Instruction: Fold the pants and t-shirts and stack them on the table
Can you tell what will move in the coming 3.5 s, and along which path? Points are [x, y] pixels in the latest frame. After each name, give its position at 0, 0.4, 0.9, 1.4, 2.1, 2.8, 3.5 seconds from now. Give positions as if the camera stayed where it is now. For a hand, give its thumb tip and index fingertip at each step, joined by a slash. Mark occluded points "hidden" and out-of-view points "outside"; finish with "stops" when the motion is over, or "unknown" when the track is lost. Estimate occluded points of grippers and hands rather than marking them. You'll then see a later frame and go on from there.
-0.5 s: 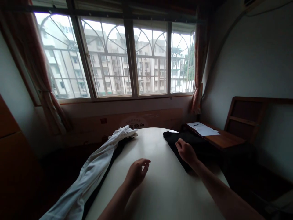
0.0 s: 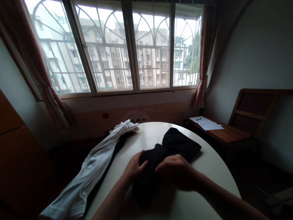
black t-shirt with pink print: [165, 156] [161, 161] [149, 150] [155, 147] [156, 153] [156, 153] [141, 156]
left hand: [146, 161]/[144, 151] [137, 154]/[140, 153] [98, 148]/[95, 145] [98, 150]/[95, 149] [121, 157]/[121, 153] [105, 150]/[96, 142] unknown
right hand: [163, 172]/[158, 172] [178, 147]/[182, 137] [201, 129]/[200, 129] [218, 123]/[220, 118] [196, 147]/[191, 140] [209, 119]/[199, 118] [188, 160]/[180, 140]

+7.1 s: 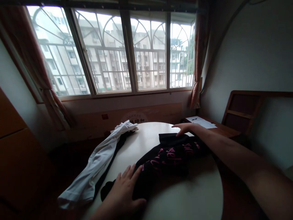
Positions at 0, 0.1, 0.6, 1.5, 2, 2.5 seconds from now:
black t-shirt with pink print: [161, 160] [161, 160] [162, 165] [166, 167] [167, 173] [157, 169]
left hand: [137, 201]/[138, 168] [139, 204]/[140, 168] [127, 179]/[134, 166] [124, 189]/[132, 158] unknown

